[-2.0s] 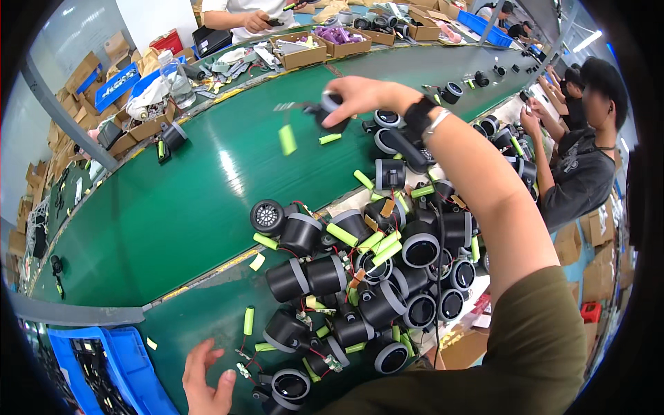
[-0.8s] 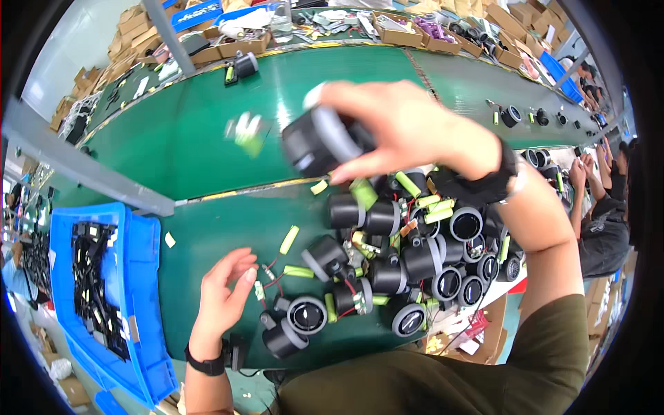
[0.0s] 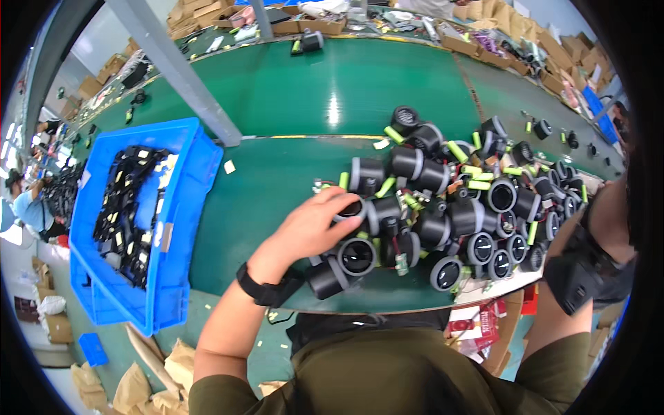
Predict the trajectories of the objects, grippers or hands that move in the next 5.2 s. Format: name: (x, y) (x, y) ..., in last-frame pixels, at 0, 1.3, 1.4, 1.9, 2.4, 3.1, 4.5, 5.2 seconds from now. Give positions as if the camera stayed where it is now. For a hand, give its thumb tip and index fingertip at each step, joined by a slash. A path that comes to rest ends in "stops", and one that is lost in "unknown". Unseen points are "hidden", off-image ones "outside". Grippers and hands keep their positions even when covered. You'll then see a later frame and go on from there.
black fan head with grille and battery: (406, 118) (406, 118) (406, 118) (406, 118) (406, 118) (406, 118) (406, 118) (381, 124)
black fan head with grey ring and battery: (425, 138) (425, 138) (425, 138) (425, 138) (425, 138) (425, 138) (425, 138) (399, 143)
black plastic handle shell: hidden hidden (150, 183) (275, 262) (289, 296) (296, 269) (347, 120) hidden
small strip of tape backing paper: hidden hidden hidden hidden (301, 312) (301, 270) (374, 65) (374, 65)
left hand: (356, 224)/(355, 198) (174, 204)/(169, 202) (154, 197)/(152, 197) (272, 269)/(281, 260) (252, 342)/(256, 248) (248, 250)/(306, 225) (362, 122)/(348, 110) (367, 148)/(380, 115)

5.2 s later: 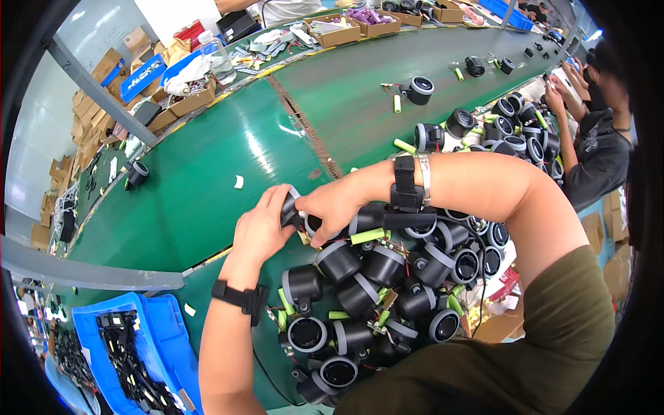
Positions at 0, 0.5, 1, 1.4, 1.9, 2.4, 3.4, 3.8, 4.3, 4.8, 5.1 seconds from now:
black fan head with grille and battery: (289, 209) (279, 277) (277, 278) (277, 278) (277, 278) (277, 278) (277, 278) hidden hidden hidden hidden
black fan head with grey ring and battery: (317, 223) (321, 253) (329, 235) (329, 235) (329, 235) (329, 235) (329, 235) (329, 235) (329, 235) hidden hidden
black plastic handle shell: hidden hidden (237, 233) (272, 192) (274, 222) (277, 221) (246, 234) (248, 235) (255, 236) (256, 242) (258, 246)
black fan head with grey ring and battery: (419, 90) (419, 90) (419, 90) (372, 97) (258, 145) (254, 153) (256, 206) (252, 214) hidden hidden hidden
left hand: (292, 231)/(286, 191) (284, 300)/(260, 255) (203, 190)/(237, 193) (234, 155)/(270, 159) (234, 197)/(269, 188) (240, 198)/(270, 187) (249, 222)/(245, 203) (262, 234)/(248, 206) (273, 241)/(254, 209) (275, 245)/(262, 217) (269, 255)/(248, 225)
right hand: (317, 247)/(309, 220) (325, 270)/(306, 240) (378, 104)/(386, 103) (367, 119)/(365, 111) (283, 213)/(277, 200) (284, 222)/(279, 204) (265, 202)/(265, 193) (261, 209)/(263, 201) (274, 219)/(272, 212) (278, 232)/(273, 223) (285, 241)/(276, 227)

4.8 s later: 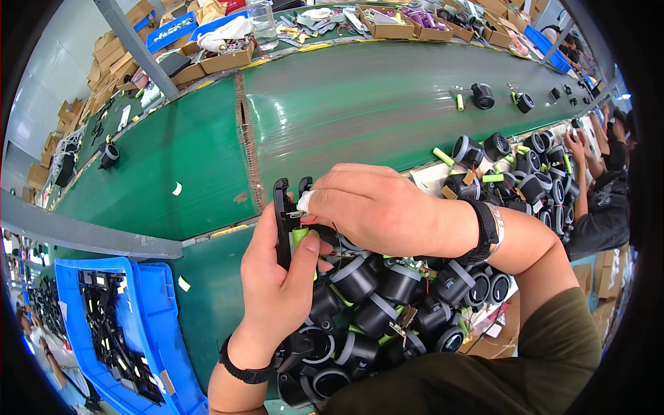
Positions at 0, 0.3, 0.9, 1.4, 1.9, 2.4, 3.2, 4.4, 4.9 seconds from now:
black plastic handle shell: (290, 228) (295, 233) (284, 238) (282, 237) (281, 233) (287, 235) (294, 242) (299, 258) (287, 233)
left hand: (313, 236)/(301, 201) (303, 246)/(285, 208) (303, 250)/(279, 203) (309, 247)/(290, 203) (311, 245)/(291, 198) (316, 248)/(296, 201) (317, 254)/(299, 210) (309, 266)/(290, 222) (301, 239)/(294, 203)
right hand: (320, 222)/(320, 212) (329, 234)/(326, 218) (309, 226)/(315, 211) (315, 216)/(327, 201) (321, 211)/(328, 195) (328, 211)/(338, 199) (327, 233)/(333, 220) (317, 251)/(323, 237) (307, 218)/(307, 203)

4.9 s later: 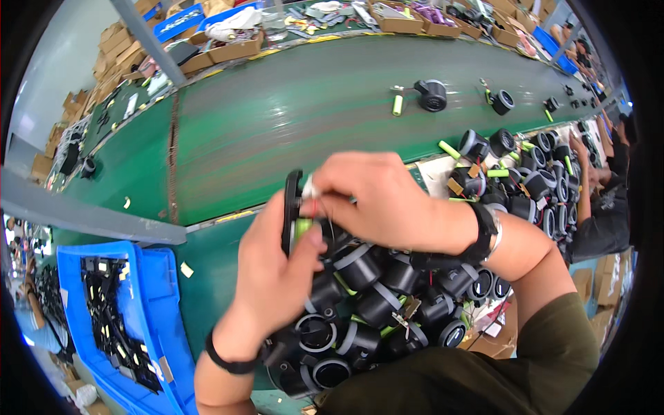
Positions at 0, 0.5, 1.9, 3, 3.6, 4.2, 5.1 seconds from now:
black plastic handle shell: (296, 215) (170, 190) stops
black fan head with grey ring and battery: (334, 234) (171, 152) stops
black plastic handle shell: hidden hidden (171, 353) (281, 268) (239, 245) (262, 205) (255, 217)
black fan head with grey ring and battery: (433, 95) (433, 95) (433, 95) (433, 95) (371, 99) (302, 136) (273, 153)
left hand: (307, 226)/(301, 190) (199, 221)/(182, 204) (125, 322)/(108, 305) (200, 221)/(269, 205) (183, 205)/(228, 200) (212, 170)/(252, 170) (208, 174)/(248, 172)
right hand: (314, 204)/(315, 189) (371, 215)/(365, 196) (321, 350)/(266, 279) (294, 255)/(270, 244) (322, 114)/(327, 109) (280, 203)/(271, 172) (276, 185)/(264, 170)

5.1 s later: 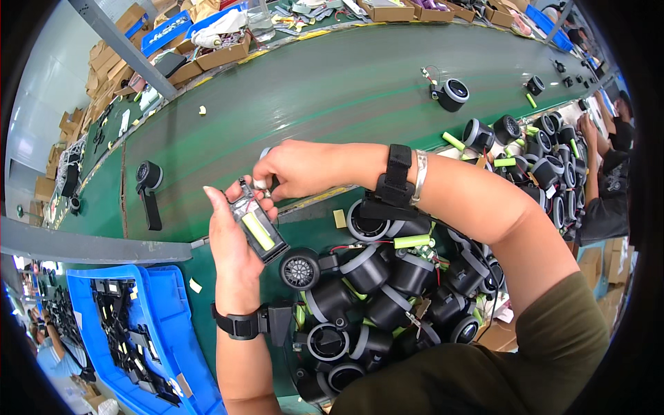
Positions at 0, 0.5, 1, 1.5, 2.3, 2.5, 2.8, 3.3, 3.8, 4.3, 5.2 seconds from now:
black plastic handle shell: (257, 226) (236, 251) (230, 319) (259, 331) (286, 315) (291, 313) (298, 309) (299, 313) (302, 312) (301, 316) (300, 325)
black fan head with grey ring and battery: (270, 159) (293, 234) (330, 325) (334, 326) (360, 310) (359, 304) (364, 301) (358, 303) hidden hidden hidden
left hand: (204, 187)/(246, 180) (224, 235)/(229, 207) (252, 329)/(219, 268) (287, 340)/(258, 277) (254, 294)/(276, 247) (242, 293)/(285, 248) (236, 286)/(299, 243) (240, 290)/(307, 244) (241, 297)/(313, 242) (236, 316)/(311, 250) (304, 359)/(287, 256)
right hand: (277, 191)/(263, 177) (274, 221)/(269, 218) (320, 285)/(307, 271) (336, 292)/(333, 274) (323, 280)/(319, 267) (323, 279)/(320, 265) (320, 273)/(314, 259) (319, 265)/(323, 258) (333, 282)/(315, 274) (335, 291)/(317, 285) (339, 321)/(322, 295)

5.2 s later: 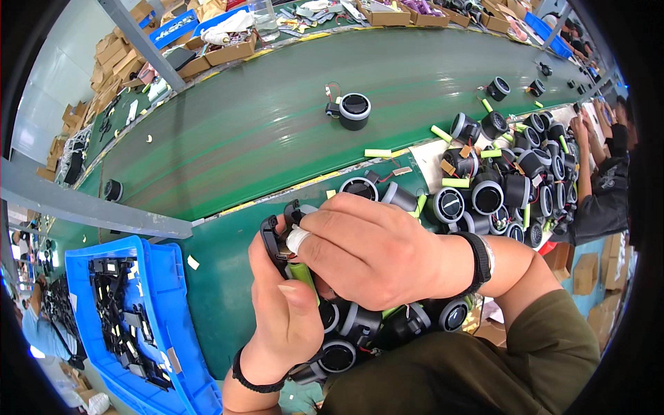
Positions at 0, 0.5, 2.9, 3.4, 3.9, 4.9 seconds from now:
black plastic handle shell: (287, 259) (300, 267) (165, 187) stops
black fan head with grey ring and battery: (354, 111) (354, 111) (269, 261) (259, 262) (251, 264) (251, 264)
black plastic handle shell: hidden hidden hidden (253, 240) (265, 237) (209, 261)
black fan head with grey ring and battery: (498, 88) (498, 88) (498, 88) (498, 88) (498, 88) (451, 99)
small strip of tape backing paper: hidden hidden hidden (234, 231) (270, 227) (254, 114)
left hand: (289, 285)/(280, 210) (234, 252)/(308, 215) unknown
right hand: (325, 274)/(309, 241) (333, 264)/(308, 240) (324, 286)/(302, 260) (288, 295)/(283, 286) (303, 286)/(286, 278) (429, 91)/(436, 91)

